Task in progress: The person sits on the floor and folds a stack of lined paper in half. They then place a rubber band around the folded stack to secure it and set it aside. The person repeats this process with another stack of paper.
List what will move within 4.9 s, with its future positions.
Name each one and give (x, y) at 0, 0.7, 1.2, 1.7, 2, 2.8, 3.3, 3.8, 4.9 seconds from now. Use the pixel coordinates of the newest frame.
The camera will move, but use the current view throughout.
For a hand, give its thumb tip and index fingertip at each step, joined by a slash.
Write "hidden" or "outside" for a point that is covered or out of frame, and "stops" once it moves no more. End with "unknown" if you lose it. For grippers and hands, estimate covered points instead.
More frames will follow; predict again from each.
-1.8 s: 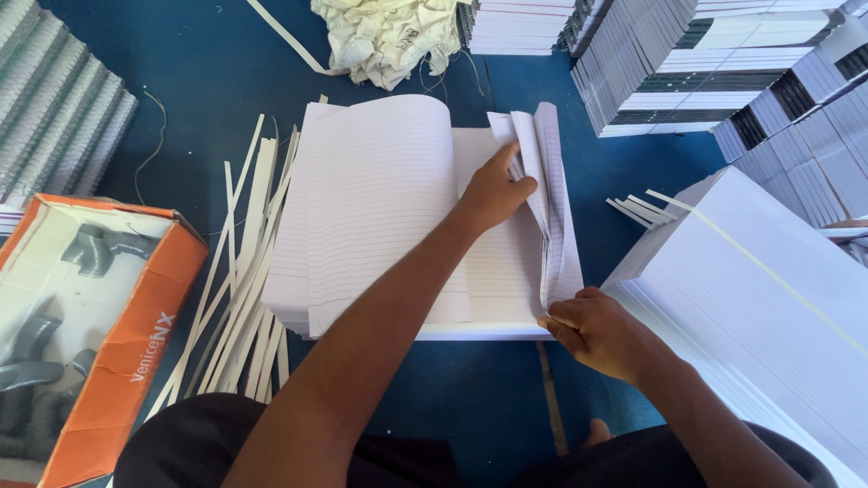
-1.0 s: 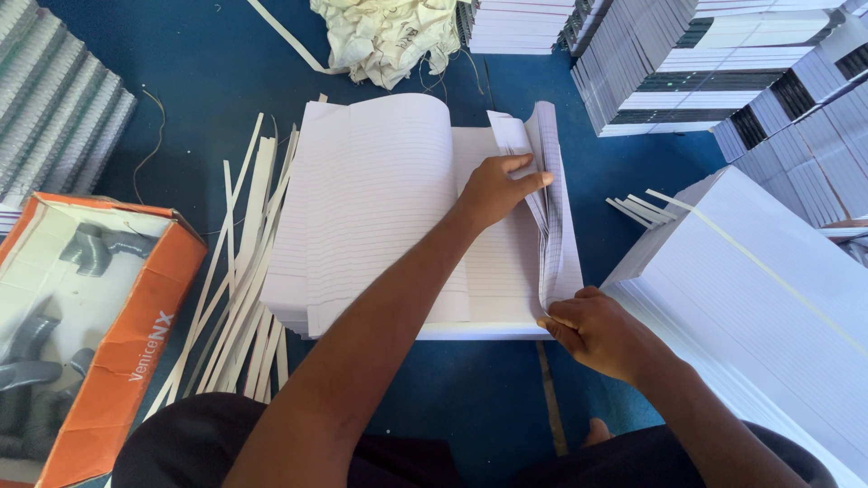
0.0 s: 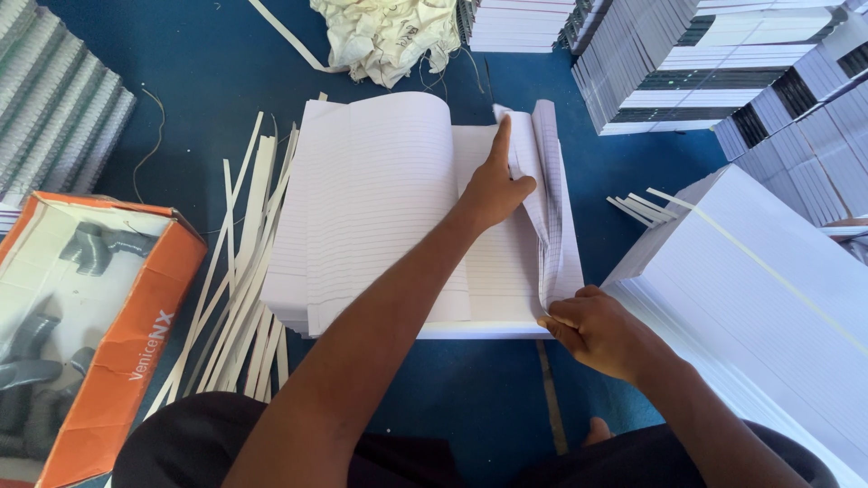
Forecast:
left hand: (524, 186)/(502, 126) (553, 180)/(528, 158) (545, 181)/(532, 159) (533, 183)/(523, 140) (534, 182)/(534, 149) (549, 179)/(526, 154) (543, 181)/(534, 155) (530, 184)/(509, 125) (542, 182)/(533, 159)

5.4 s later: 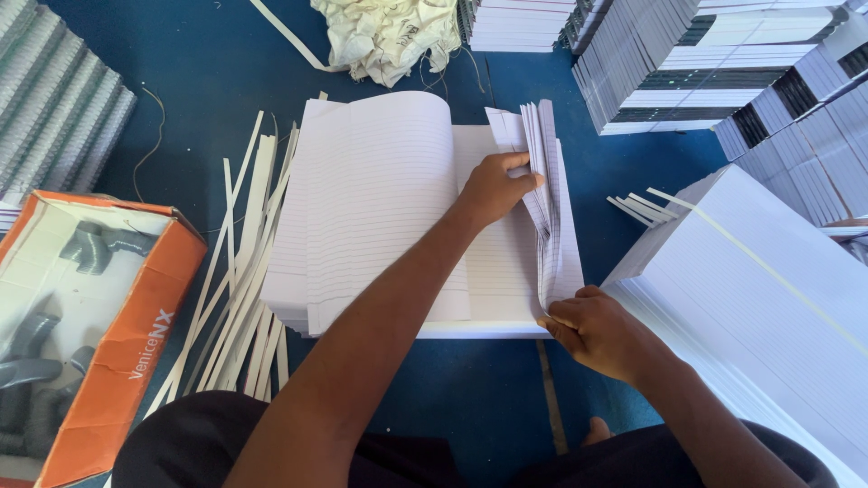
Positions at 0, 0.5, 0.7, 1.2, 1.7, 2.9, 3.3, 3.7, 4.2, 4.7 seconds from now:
left hand: (541, 180)/(533, 158) (534, 176)/(534, 150) (552, 173)/(531, 154) (550, 178)/(530, 150) (534, 180)/(527, 142) (547, 178)/(529, 151) (542, 179)/(535, 154) (533, 179)/(520, 133) (544, 171)/(528, 150) (549, 178)/(527, 150)

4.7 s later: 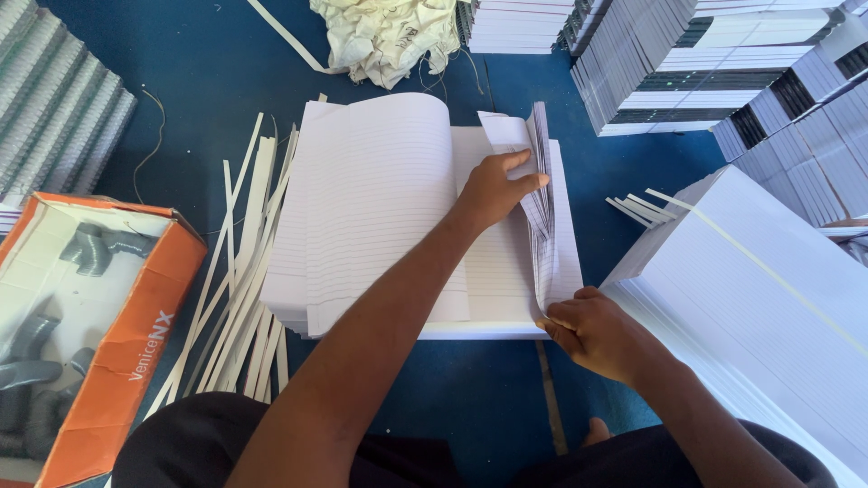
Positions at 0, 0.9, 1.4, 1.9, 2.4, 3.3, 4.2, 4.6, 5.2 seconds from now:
sheaf of lined paper: (441, 209) (441, 210) (442, 211) (441, 211) (441, 209) (445, 206) (462, 222) (456, 221) (450, 221)
left hand: (548, 179)/(526, 152) (532, 180)/(536, 149) (551, 182)/(528, 157) (543, 182)/(531, 155) (539, 182)/(533, 178) (529, 178)/(522, 181) (468, 178)/(471, 132) (424, 200)/(375, 161) (413, 210)/(364, 174)
right hand: (547, 332)/(541, 323) (545, 334)/(543, 330) (546, 334)/(544, 330) (547, 335)/(543, 329) (547, 333)/(546, 327) (523, 293)/(563, 249) (568, 273)/(568, 262) (569, 276)/(569, 265) (546, 237)/(540, 215)

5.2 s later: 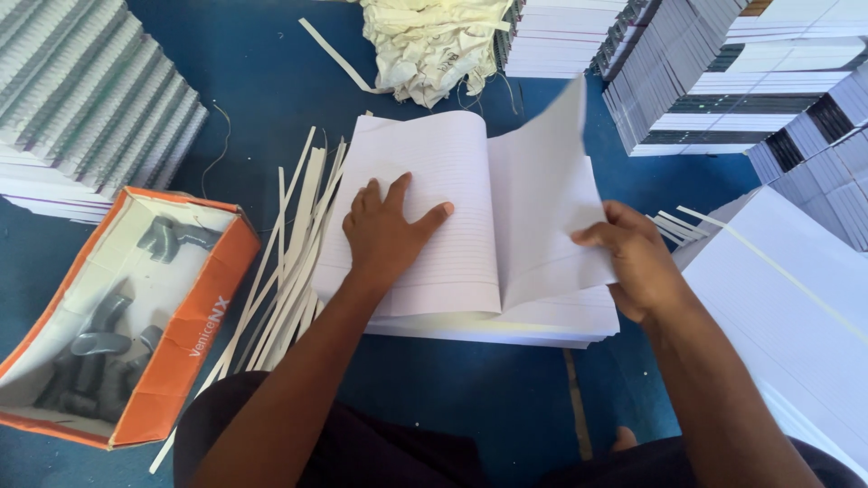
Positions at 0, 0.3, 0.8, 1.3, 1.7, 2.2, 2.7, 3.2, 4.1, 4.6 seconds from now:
sheaf of lined paper: (486, 221) (459, 217) (441, 206) (436, 216) (448, 215) (468, 213) (481, 211) (481, 216) (474, 212) (471, 216)
left hand: (451, 209)/(406, 176) (450, 209)/(406, 176) (388, 195)/(375, 175) (387, 199)/(355, 186) (382, 189)/(354, 183) (386, 196)/(361, 187) (388, 198)/(366, 187) (380, 193)/(369, 182) (407, 277)/(423, 278) (321, 238)/(338, 253)
right hand: (578, 237)/(572, 217) (480, 236)/(480, 233) (426, 272)/(439, 263) (442, 322)/(434, 272) (473, 312)/(469, 257) (509, 307)/(541, 244) (541, 292)/(600, 271) (611, 278)/(612, 298) (605, 274)/(599, 281) (595, 282)/(592, 289)

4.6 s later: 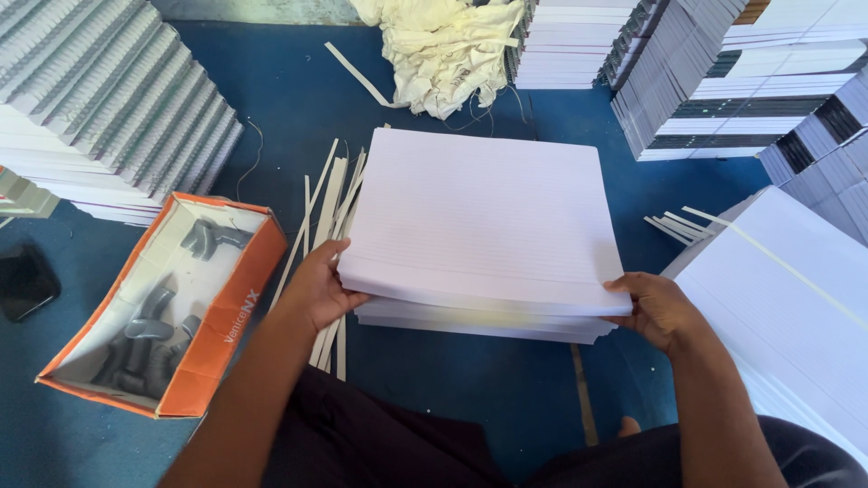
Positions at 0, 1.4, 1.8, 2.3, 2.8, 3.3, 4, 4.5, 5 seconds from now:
sheaf of lined paper: (484, 217) (493, 215) (497, 218) (509, 163) (508, 126) (511, 136) (510, 126) (513, 110) (499, 124)
left hand: (344, 240)/(360, 255) (402, 177)/(382, 184) (399, 169)/(382, 173) (394, 124)/(387, 120) (378, 136)/(364, 117) (374, 144)/(353, 117) (385, 151)/(359, 124) (387, 143)/(368, 130) (380, 156)/(359, 138)
right hand: (607, 277)/(606, 285) (588, 182)/(599, 206) (588, 187)/(605, 200) (618, 141)/(625, 138) (647, 156)/(667, 126) (648, 164)/(669, 132) (635, 164)/(653, 144) (635, 159)/(645, 144) (618, 168)/(630, 151)

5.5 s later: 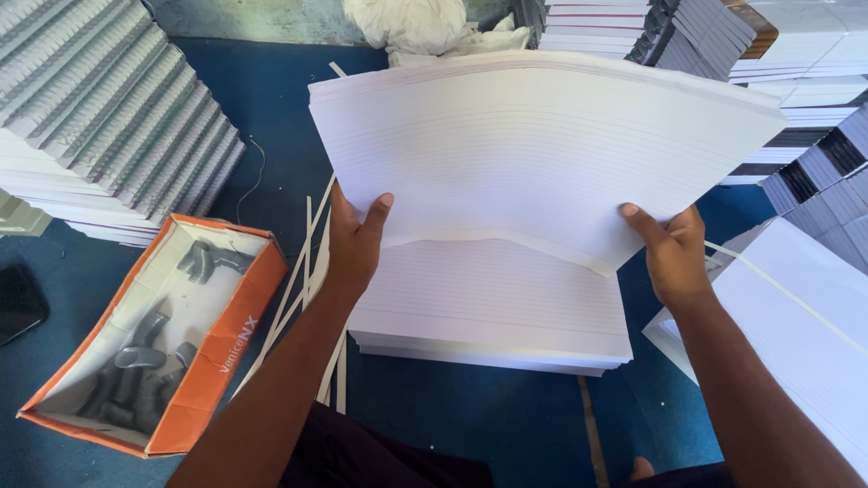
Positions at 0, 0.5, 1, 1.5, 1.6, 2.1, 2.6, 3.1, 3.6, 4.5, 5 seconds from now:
sheaf of lined paper: (510, 156) (514, 148) (514, 153) (510, 148) (515, 154) (514, 234) (506, 244) (504, 246) (506, 246) (504, 247) (522, 244)
left hand: (389, 197)/(363, 165) (392, 192)/(374, 178) (389, 195)/(363, 166) (391, 180)/(373, 159) (393, 172)/(379, 158) (409, 206)/(392, 204) (407, 223)/(385, 224) (405, 225)/(388, 228) (391, 222)/(381, 222) (389, 225)/(382, 227) (405, 200)/(400, 203)
right hand: (625, 210)/(639, 194) (626, 207)/(646, 191) (626, 208)/(650, 194) (620, 208)/(637, 197) (623, 206)/(638, 195) (615, 236)/(629, 234) (606, 253)/(618, 258) (605, 249)/(616, 260) (616, 248)/(627, 263) (627, 260)/(629, 267) (651, 242)/(653, 250)

